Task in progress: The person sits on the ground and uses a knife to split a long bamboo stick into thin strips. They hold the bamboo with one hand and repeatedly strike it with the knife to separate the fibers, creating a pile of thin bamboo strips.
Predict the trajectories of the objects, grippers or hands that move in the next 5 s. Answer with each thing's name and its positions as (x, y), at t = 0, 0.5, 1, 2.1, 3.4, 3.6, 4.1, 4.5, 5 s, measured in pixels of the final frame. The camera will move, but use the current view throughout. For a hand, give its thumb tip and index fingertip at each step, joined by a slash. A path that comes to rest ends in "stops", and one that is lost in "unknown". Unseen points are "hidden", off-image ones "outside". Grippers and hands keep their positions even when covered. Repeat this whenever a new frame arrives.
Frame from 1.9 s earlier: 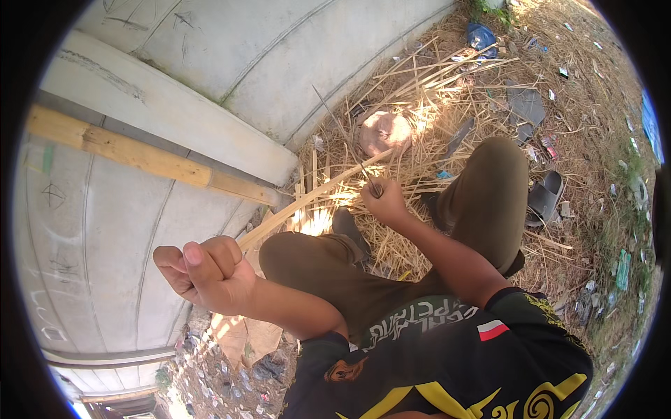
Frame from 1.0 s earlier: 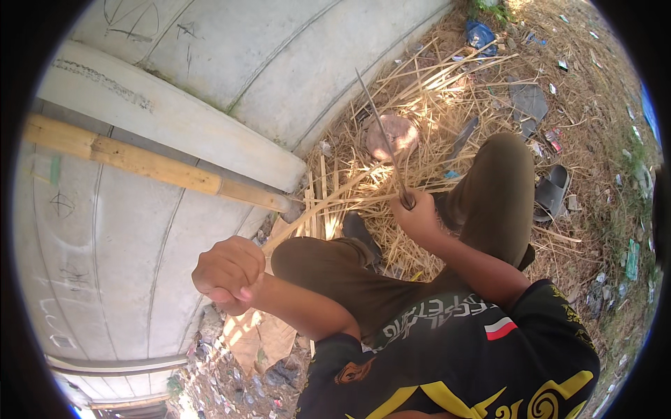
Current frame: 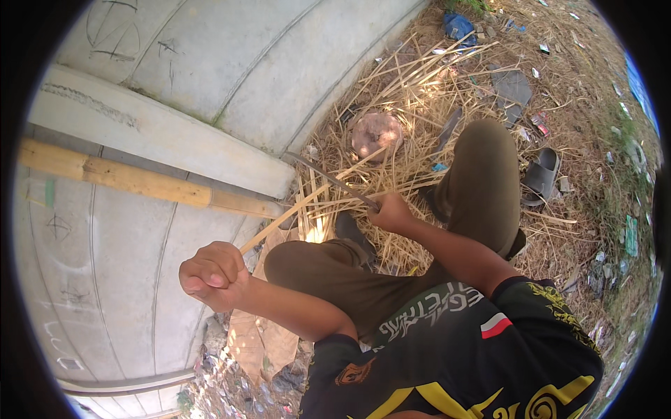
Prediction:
long bamboo strip: (306, 200) (304, 195) (307, 200) (316, 193) (292, 200) (286, 202) (286, 205) (295, 202) (298, 201)
machete knife: (338, 182) (355, 173) (342, 173) (365, 172) (380, 218) (363, 163) (358, 166) (362, 172) (356, 176)
left hand: (186, 283)/(210, 280) (172, 274)/(199, 277) (178, 276)/(209, 282) (188, 298)/(217, 297) (173, 246)/(195, 266) (171, 247)/(191, 265) (185, 232)/(201, 268) (189, 226)/(198, 263) (189, 230)/(196, 264)
right hand: (373, 210)/(381, 211) (382, 207)/(390, 208) (371, 203)/(378, 202) (374, 197)/(381, 200) (381, 248)/(386, 251) (375, 220)/(384, 228) (374, 210)/(382, 218) stops

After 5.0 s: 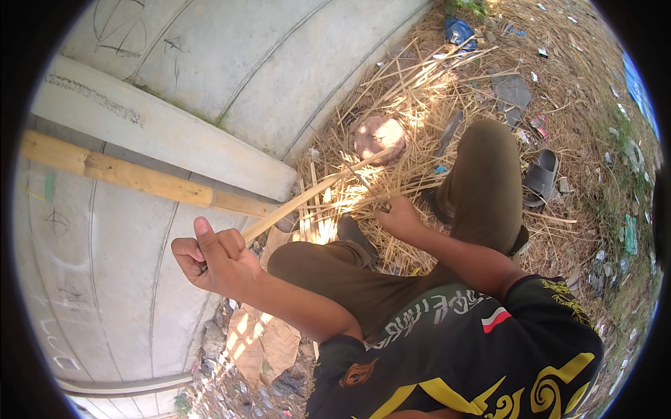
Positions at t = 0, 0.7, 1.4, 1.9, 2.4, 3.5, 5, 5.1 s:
long bamboo strip: (308, 195) (308, 192) (319, 192) (327, 198) (300, 206) (322, 179) (309, 178) (309, 179)
machete knife: (362, 176) (375, 178) (372, 178) (362, 178) (340, 112) (365, 173) (381, 174) (378, 174)
left hand: (197, 222)/(202, 258) (196, 222)/(199, 254) (199, 222)/(204, 258) (276, 259)/(261, 287) (236, 290)/(231, 292) (272, 224)/(258, 252) (205, 223)/(212, 252) (203, 222)/(211, 252)
right hand: (377, 211)/(383, 217) (380, 213)/(388, 216) (383, 210)/(392, 217) (377, 217)/(386, 221) (362, 188)/(367, 196) (377, 197)/(385, 205) (386, 204)/(391, 208) (387, 204)/(394, 206)

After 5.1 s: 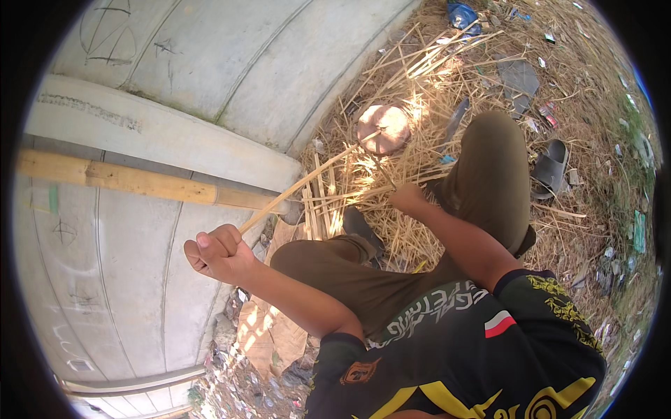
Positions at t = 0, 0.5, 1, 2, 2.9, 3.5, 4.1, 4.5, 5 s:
long bamboo strip: (302, 182) (304, 178) (302, 181) (297, 188) (297, 187) (289, 193) (296, 189) stops
machete knife: (380, 168) (367, 164) (345, 162) (350, 175) (350, 180) (331, 161) (347, 180) (358, 170) (352, 178)
left hand: (198, 234)/(209, 261) (193, 220)/(210, 254) (198, 217)/(216, 253) (213, 238)/(218, 261) (215, 239)/(215, 263) (212, 237)/(213, 261) (219, 237)/(219, 258) (215, 247)/(216, 262) (209, 247)/(215, 263)
right hand: (390, 198)/(397, 199) (384, 193)/(393, 195) (365, 206)/(373, 214) (366, 208)/(374, 211) (364, 212)/(371, 216) (359, 210)/(365, 214) (368, 211)/(373, 214) stops

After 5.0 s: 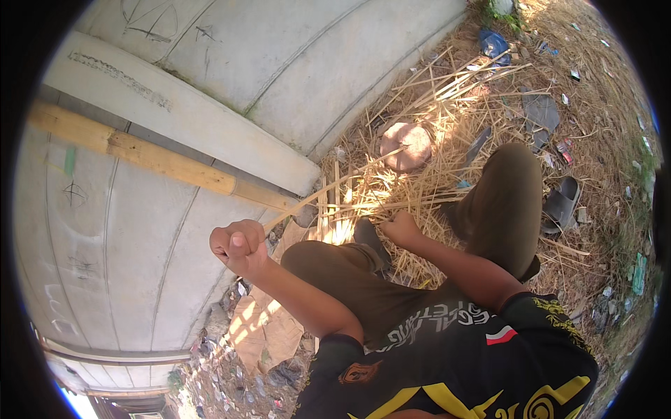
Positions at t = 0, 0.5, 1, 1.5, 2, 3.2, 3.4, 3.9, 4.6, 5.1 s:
long bamboo strip: (320, 193) (315, 196) (311, 200) (310, 200) (311, 196) (310, 193) stops
machete knife: (371, 191) (369, 187) (360, 174) (359, 171) (358, 179) (357, 164) (391, 171) (387, 174) (385, 171) (392, 164)
left hand: (230, 234)/(231, 252) (225, 237)/(226, 254) (222, 241)/(224, 256) (226, 241)/(227, 257) (218, 232)/(225, 248) (249, 205)/(251, 234) (247, 204)/(250, 233) (245, 202)/(250, 232) (230, 198)/(240, 227) (232, 194)/(242, 226)
right hand: (384, 221)/(390, 229) (383, 221)/(387, 228) (379, 219)/(383, 224) (377, 224)/(386, 228) (377, 228)/(386, 231) (383, 210)/(392, 212) (383, 211)/(392, 215) (386, 213)/(392, 211) (378, 218)/(382, 219) (379, 214)/(385, 221)

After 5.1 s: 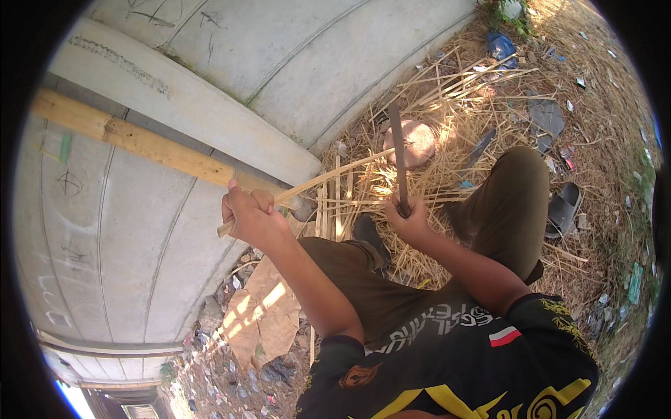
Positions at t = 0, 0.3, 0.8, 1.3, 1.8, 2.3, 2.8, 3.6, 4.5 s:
machete knife: (399, 159) (365, 164) (358, 153) (371, 126) (401, 151) (380, 172) (378, 176) (356, 170) (340, 172)
right hand: (384, 210)/(389, 217) (384, 211)/(391, 217) (381, 208)/(388, 213) (384, 193)/(389, 203) (380, 207)/(386, 214) (386, 211)/(391, 216) (382, 212)/(387, 217) (378, 218)/(384, 222) (375, 219)/(379, 221)

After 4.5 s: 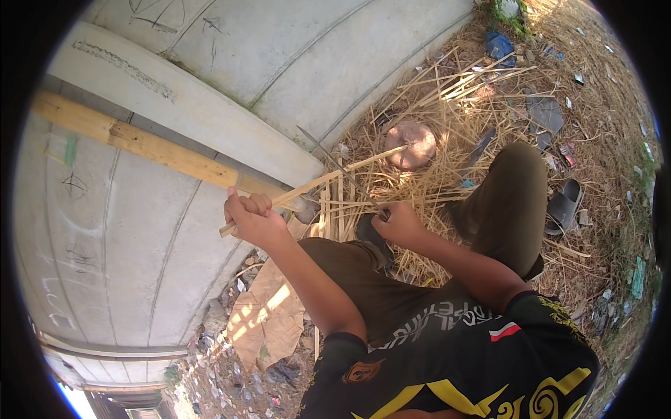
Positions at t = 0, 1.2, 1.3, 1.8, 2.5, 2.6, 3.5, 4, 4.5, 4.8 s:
machete knife: (344, 172) (371, 184) (367, 185) (332, 192) (356, 183) (339, 178) (374, 181) (331, 227) (373, 184) (342, 213)
left hand: (230, 190)/(244, 218) (208, 246)/(250, 216) (205, 243)/(244, 223) (210, 220)/(202, 202) (212, 224)/(204, 207) (211, 224)/(204, 207) (214, 224)/(211, 214) (215, 223)/(210, 213) stops
right hand: (379, 218)/(383, 220) (380, 223)/(385, 232) (378, 223)/(385, 230) (377, 229)/(382, 222) (383, 224)/(391, 229) (379, 226)/(385, 227) (396, 216)/(406, 222) (376, 226)/(380, 220) (388, 219)/(394, 221) (380, 222)/(384, 213)

